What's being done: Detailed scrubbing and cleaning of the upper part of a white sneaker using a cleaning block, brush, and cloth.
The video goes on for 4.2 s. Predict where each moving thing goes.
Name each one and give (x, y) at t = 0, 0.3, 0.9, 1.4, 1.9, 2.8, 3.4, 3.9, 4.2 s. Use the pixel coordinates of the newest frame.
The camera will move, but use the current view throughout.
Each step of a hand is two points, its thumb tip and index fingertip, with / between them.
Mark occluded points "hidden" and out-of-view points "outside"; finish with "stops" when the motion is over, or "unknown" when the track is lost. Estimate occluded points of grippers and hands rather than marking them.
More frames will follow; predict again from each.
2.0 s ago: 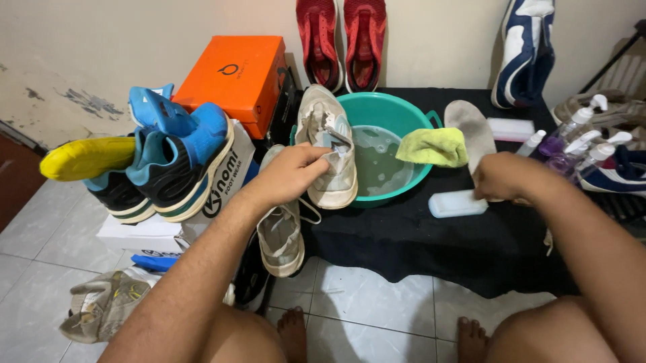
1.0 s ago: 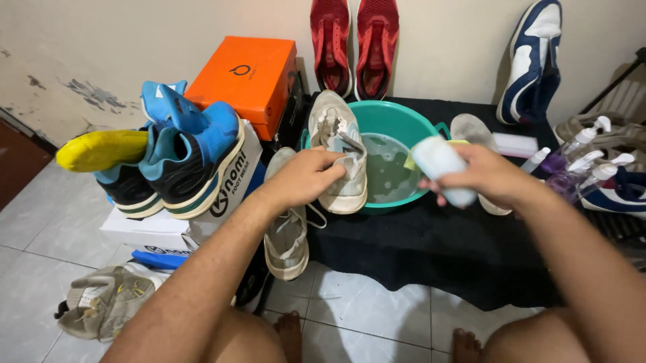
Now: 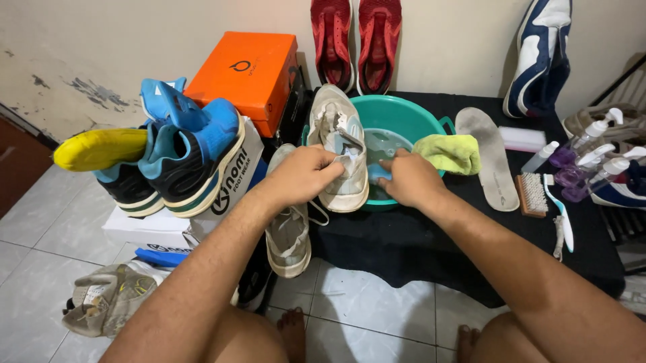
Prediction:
blue and white scrub brush: (382, 173) (383, 165) (419, 144) (417, 148) (415, 123) (375, 162) (373, 161) (378, 147) (387, 131)
right hand: (380, 181)/(380, 165) (380, 171)/(386, 158) (435, 132)/(428, 133) (429, 154)/(427, 134) (439, 120)/(426, 126) (370, 177)/(383, 153) (369, 176)/(384, 159) (376, 161)/(394, 138) (380, 149)/(406, 129)

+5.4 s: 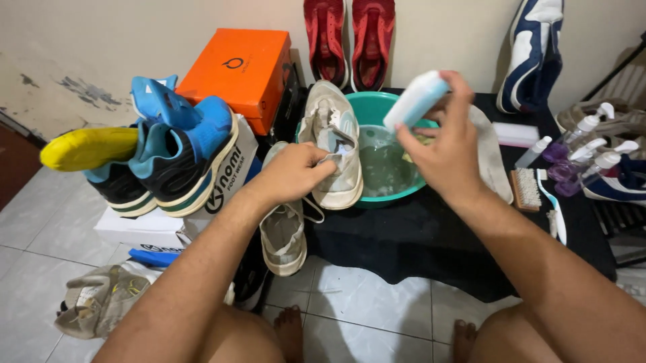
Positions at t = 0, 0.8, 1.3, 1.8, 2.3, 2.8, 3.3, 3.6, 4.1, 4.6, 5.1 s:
blue and white scrub brush: (416, 102) (403, 140) (409, 142) (420, 124) (393, 157) (387, 153) (390, 158) (378, 159) (361, 181) (367, 169) (367, 172)
left hand: (336, 165)/(329, 177) (345, 186)/(342, 164) (345, 195)/(347, 157) (344, 194)/(348, 159) (345, 192)/(349, 155) (345, 191)/(350, 156) (343, 191)/(348, 157) (342, 189)/(350, 158) (333, 165)/(346, 162) (341, 170)/(348, 161) (341, 181)/(348, 163)
right hand: (399, 128)/(444, 72) (397, 160)/(416, 111) (401, 164)/(420, 119) (406, 150)/(440, 96) (393, 182)/(408, 129) (380, 175)/(394, 128) (388, 181)/(387, 128) (386, 181)/(371, 134) (369, 192)/(344, 169) (379, 179)/(358, 153) (374, 191)/(361, 144)

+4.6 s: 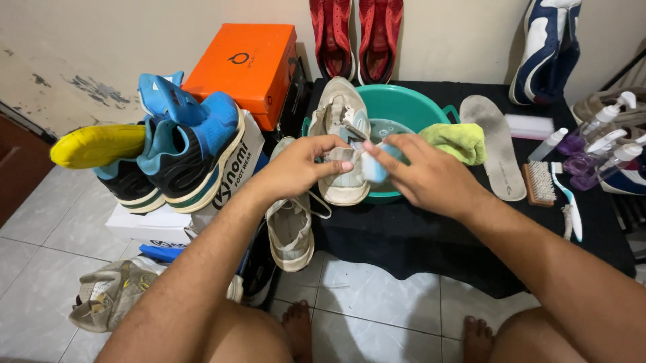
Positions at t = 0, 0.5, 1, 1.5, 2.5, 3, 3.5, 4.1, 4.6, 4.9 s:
dirty white sneaker: (341, 140) (341, 138) (344, 138) (344, 138) (340, 136) (342, 138) (345, 138) (353, 132) (390, 148) (397, 156)
blue and white scrub brush: (378, 162) (377, 165) (374, 177) (378, 166) (373, 166) (379, 165) (380, 164) (389, 161) (425, 173) (441, 178)
left hand: (351, 163)/(358, 155) (351, 174)/(358, 156) (349, 186)/(359, 148) (343, 208)/(367, 148) (344, 212)/(360, 146) (345, 212)/(364, 150) (348, 215)/(364, 152) (355, 211)/(367, 142) (391, 224)/(405, 152) (401, 229)/(416, 157)
right hand: (389, 172)/(368, 146) (385, 184)/(371, 137) (371, 170)/(384, 147) (362, 186)/(390, 140) (359, 194)/(384, 135) (362, 191)/(390, 130) (365, 193)/(395, 125) (380, 195)/(401, 120) (419, 210)/(435, 130) (435, 210)/(454, 142)

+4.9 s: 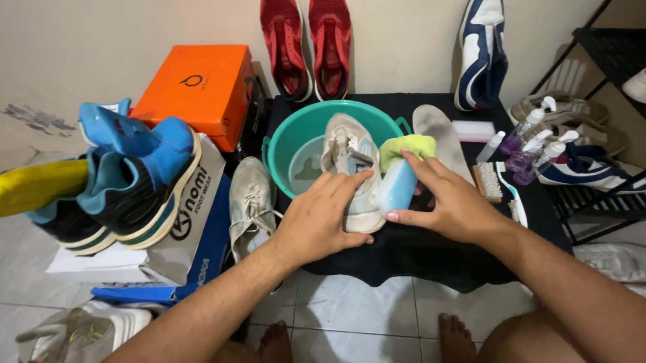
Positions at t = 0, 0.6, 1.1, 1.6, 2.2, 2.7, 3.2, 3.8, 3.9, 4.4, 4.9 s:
dirty white sneaker: (352, 170) (353, 165) (342, 166) stops
blue and white scrub brush: (397, 188) (391, 185) (388, 169) (384, 171) (379, 171) (384, 169) (383, 166) (383, 169) (383, 166) (377, 173) (385, 163)
left hand: (363, 240)/(370, 171) (377, 239)/(373, 169) (366, 237)/(358, 163) (364, 240)/(358, 167) (363, 238)/(359, 168) stops
right hand: (394, 219)/(406, 152) (384, 215)/(399, 151) (378, 197)/(397, 136) (374, 202)/(390, 140) (367, 205)/(384, 143) (373, 203)/(388, 138) (374, 206)/(387, 131) (384, 215)/(382, 134) (384, 210)/(385, 131) (377, 218)/(376, 135) (382, 204)/(384, 130)

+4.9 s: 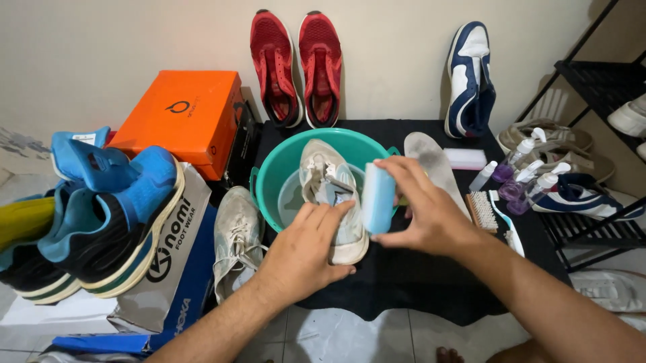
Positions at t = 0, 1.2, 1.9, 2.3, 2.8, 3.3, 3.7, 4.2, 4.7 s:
dirty white sneaker: (332, 198) (329, 196) (328, 198) (330, 196) (342, 191) (417, 160) (462, 184) (448, 163) (452, 233)
blue and white scrub brush: (378, 199) (367, 206) (371, 196) (374, 197) (389, 205) (473, 187) (497, 179) (500, 162) (503, 224)
left hand: (352, 276)/(350, 202) (349, 272)/(348, 201) (344, 269)/(346, 200) (345, 268)/(347, 199) (357, 270)/(362, 198) (419, 250)/(438, 178) (456, 263)/(472, 177) (450, 243)/(442, 153) (459, 291)/(441, 211)
right hand: (376, 242)/(377, 164) (366, 253)/(363, 169) (370, 239)/(373, 161) (369, 241)/(376, 160) (380, 249)/(385, 163) (447, 235)/(476, 146) (492, 202)/(511, 145) (510, 164)/(502, 134) (507, 234)/(504, 190)

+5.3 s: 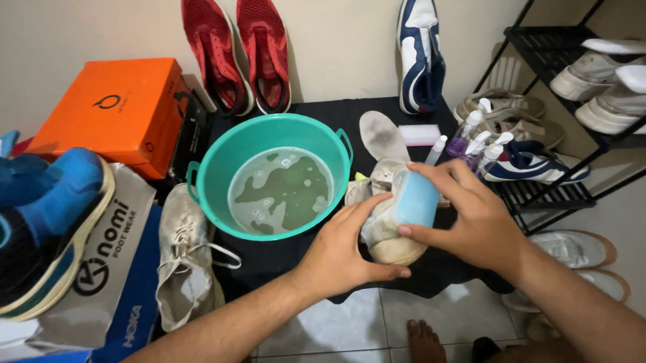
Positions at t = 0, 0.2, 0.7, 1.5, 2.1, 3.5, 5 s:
dirty white sneaker: (389, 213) (393, 207) (383, 208) (351, 151) (339, 156) (376, 204) (373, 210)
blue and white scrub brush: (415, 202) (416, 177) (401, 186) (435, 202) (426, 241) stops
yellow-green cloth: (359, 178) (359, 178) (359, 178) (359, 178) (359, 178) (404, 175) (426, 183)
left hand: (407, 276)/(391, 196) (409, 263)/(394, 187) (408, 258)/(396, 190) (367, 224)/(339, 138) (353, 224)/(325, 142) (390, 261)/(377, 186) (382, 269)/(374, 192)
right hand: (404, 233)/(409, 166) (402, 199)/(410, 146) (379, 207)/(407, 159) (442, 160)/(417, 206) (385, 198)/(400, 176) (401, 191)/(398, 178) (445, 147)/(425, 153)

